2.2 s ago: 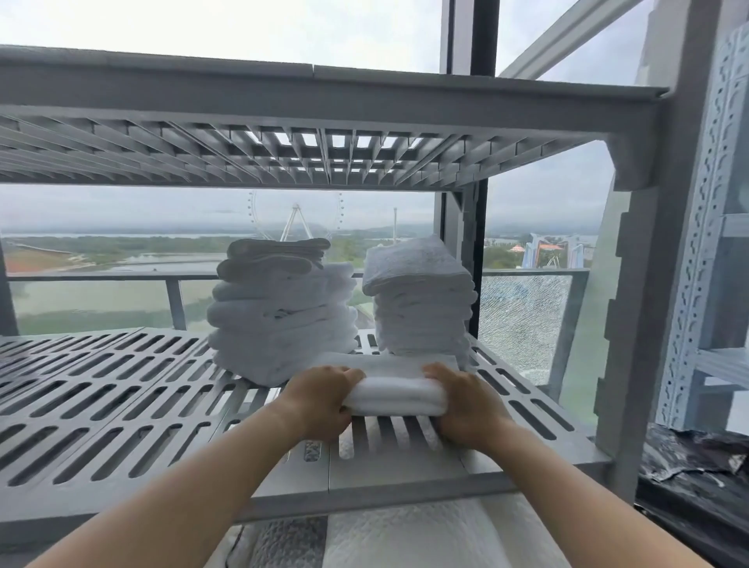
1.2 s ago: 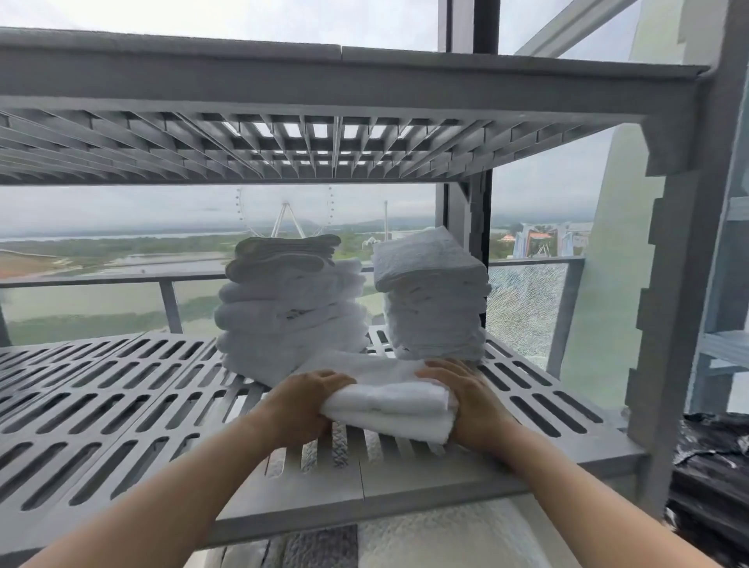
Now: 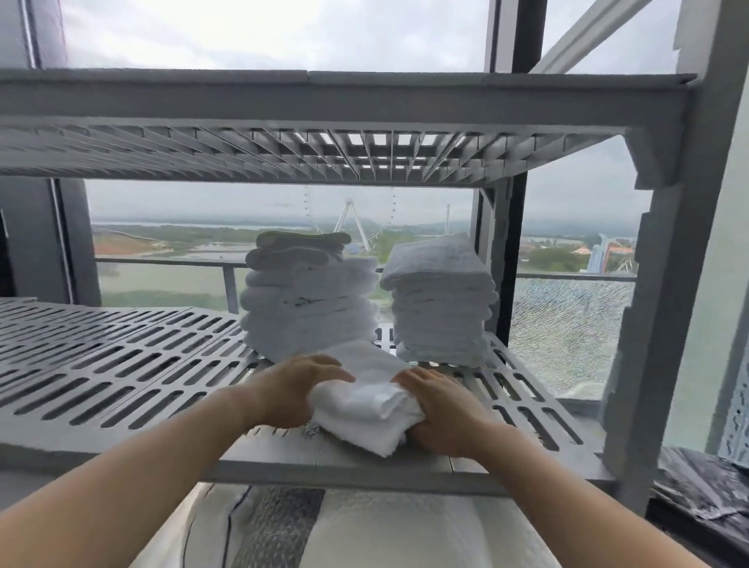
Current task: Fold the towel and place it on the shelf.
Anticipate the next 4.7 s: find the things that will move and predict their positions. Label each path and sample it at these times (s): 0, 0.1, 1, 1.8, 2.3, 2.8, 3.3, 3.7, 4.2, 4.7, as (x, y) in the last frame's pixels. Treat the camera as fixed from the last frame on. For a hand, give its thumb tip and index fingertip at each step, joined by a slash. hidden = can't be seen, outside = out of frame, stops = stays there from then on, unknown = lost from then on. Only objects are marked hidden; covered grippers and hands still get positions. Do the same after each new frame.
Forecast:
folded white towel: (364, 396) (357, 393) (382, 381) (397, 392) (402, 392) (430, 396) (448, 306) (440, 264) (433, 241) (433, 244)
left hand: (308, 394)/(360, 374) (342, 393)/(377, 379) (366, 413)/(380, 385) (352, 391)/(395, 380) (351, 384)/(381, 373) (379, 371)/(408, 354) (399, 283)/(425, 254) (400, 252)/(421, 229) (401, 231)/(419, 213) (392, 243)/(424, 233)
right hand: (408, 422)/(391, 385) (393, 421)/(380, 388) (420, 405)/(401, 386) (427, 418)/(413, 396) (446, 409)/(425, 382) (468, 413)/(456, 371) (489, 349)/(488, 302) (486, 299)/(474, 263) (469, 261)/(456, 234) (457, 268)/(449, 242)

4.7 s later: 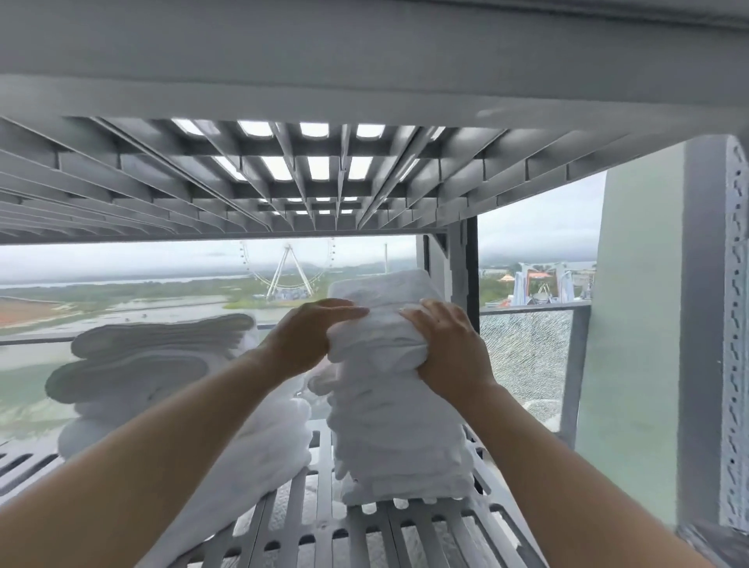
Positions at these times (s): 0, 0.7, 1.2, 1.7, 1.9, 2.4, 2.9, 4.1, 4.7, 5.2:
folded white towel: (379, 319) (384, 313) (379, 315) (374, 312) (374, 317) (383, 316) (395, 317) (399, 310) stops
folded white towel: (158, 354) (158, 354) (158, 354) (158, 354) (158, 354) (158, 354) (158, 354) (193, 347) (183, 347) (170, 337)
left hand: (320, 322)/(366, 303) (350, 354)/(377, 303) (340, 361)/(366, 305) (338, 362)/(367, 314) (357, 396)/(370, 322) (351, 402)/(343, 320) (370, 442)/(344, 349) (184, 383)/(189, 314) (147, 369)/(156, 325) (74, 353)/(138, 300)
right hand: (418, 350)/(402, 313) (424, 346)/(404, 312) (396, 366)/(393, 309) (406, 350)/(385, 311) (396, 365)/(390, 311) (383, 399)/(386, 323) (401, 393)/(398, 321) (212, 387)/(233, 309) (202, 358)/(204, 329) (214, 350)/(193, 313)

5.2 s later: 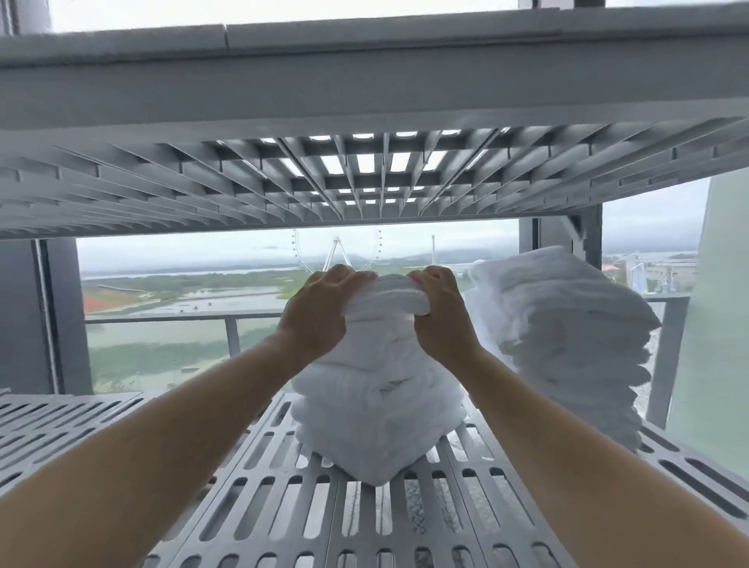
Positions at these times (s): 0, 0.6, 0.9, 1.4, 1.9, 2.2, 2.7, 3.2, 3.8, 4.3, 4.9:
folded white towel: (382, 300) (443, 323) (457, 337) (489, 347) (547, 468) (546, 518) outside outside outside (530, 553) (553, 531)
left hand: (331, 307)/(370, 268) (385, 338)/(439, 293) (401, 364)/(461, 322) (435, 375)/(504, 326) (548, 537)/(603, 493) outside/(594, 536) outside outside/(569, 567) outside/(550, 554) (617, 564)/(568, 549) (642, 548)/(617, 503)
right hand: (426, 310)/(406, 280) (504, 345)/(479, 299) (519, 371)/(493, 327) (563, 383)/(540, 329) (634, 527)/(609, 473) outside/(611, 520) outside outside/(671, 551) outside/(583, 561) (652, 531)/(615, 491) (667, 559)/(652, 498)

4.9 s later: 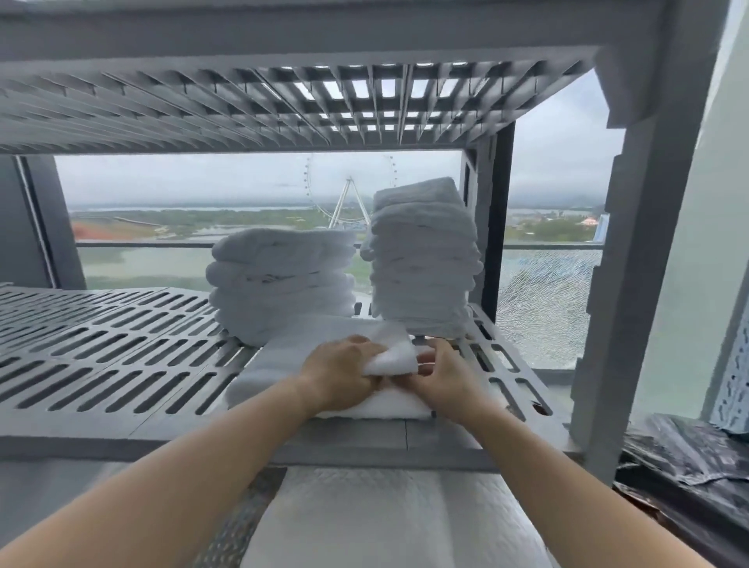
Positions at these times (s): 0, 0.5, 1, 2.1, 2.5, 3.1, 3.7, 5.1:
folded white towel: (346, 368) (348, 369) (348, 367) (338, 366) (327, 365) (341, 369) (357, 374) (353, 367)
left hand: (380, 370)/(386, 350) (355, 338)/(353, 350) (289, 378)/(316, 342) (275, 373)/(308, 342) (283, 393)/(303, 340) (311, 353)/(331, 341) (349, 342)/(353, 331) (415, 379)/(397, 383)
right hand: (388, 374)/(412, 349) (375, 351)/(386, 294) (402, 333)/(395, 322) (371, 381)/(353, 350) (316, 400)/(347, 350) (375, 368)/(357, 333) (364, 340)/(364, 337) (435, 370)/(407, 345)

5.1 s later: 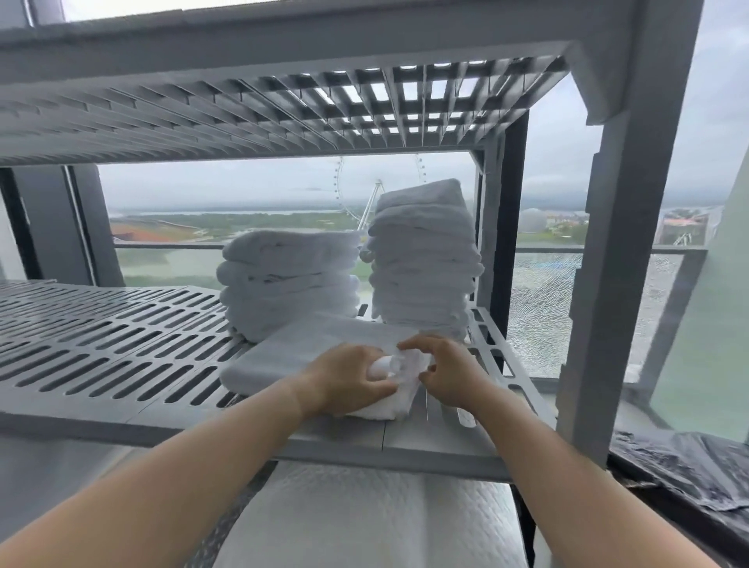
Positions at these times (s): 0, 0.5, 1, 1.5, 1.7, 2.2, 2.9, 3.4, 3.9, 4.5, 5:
folded white towel: (339, 365) (344, 367) (339, 367) (352, 365) (351, 366) (340, 362) (296, 352) (294, 352) (283, 352) (293, 343) (317, 328)
left hand: (397, 379)/(380, 383) (392, 414)/(390, 361) (383, 364)/(372, 376) (363, 389)/(376, 363) (360, 391)/(373, 352) (331, 408)/(346, 345) (238, 365)/(287, 338) (235, 378)/(275, 341) (235, 381)/(266, 343) (246, 364)/(259, 335) (268, 328)/(294, 303)
right hand: (425, 372)/(397, 347) (419, 360)/(397, 347) (418, 373)/(397, 372) (414, 378)/(414, 373) (399, 390)/(386, 358) (347, 407)/(365, 347) (325, 382)/(327, 344) (343, 376)/(344, 353) (330, 370)/(321, 338) (332, 365)/(324, 340) (364, 343)/(351, 314)

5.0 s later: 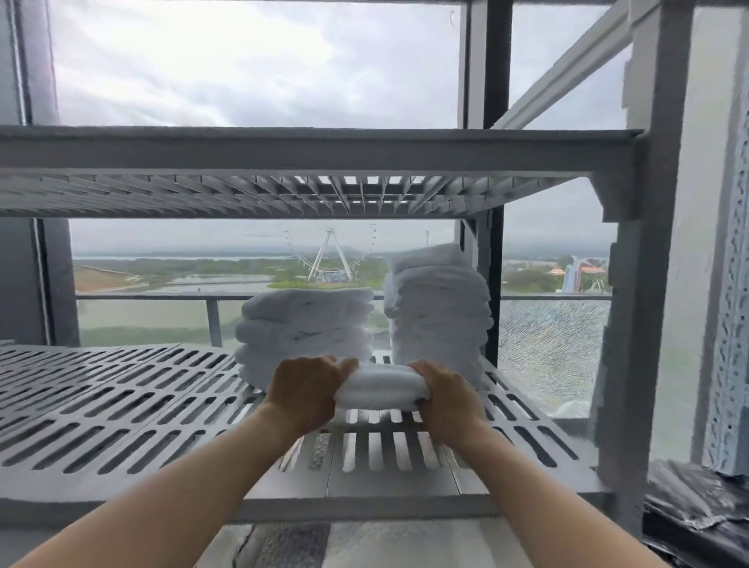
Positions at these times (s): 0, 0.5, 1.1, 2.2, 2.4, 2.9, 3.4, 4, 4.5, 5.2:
folded white towel: (377, 384) (400, 369) (363, 325) (316, 278) (313, 278) (308, 256) (313, 263) (311, 270) (308, 275) (310, 283)
left hand: (332, 386)/(354, 361) (353, 395)/(377, 352) (308, 350)/(350, 316) (259, 305)/(287, 271) (262, 300)/(289, 268) (261, 285)/(288, 255) (266, 275)/(288, 261) (303, 277)/(317, 259) (310, 281)/(317, 259) (316, 296)/(313, 272)
right hand: (421, 396)/(405, 369) (447, 383)/(442, 366) (428, 346)/(421, 322) (356, 302)/(351, 266) (360, 305)/(357, 279) (364, 263)/(351, 245) (363, 267)/(354, 252) (352, 268)/(340, 259) (351, 278)/(334, 267) (347, 295)/(336, 279)

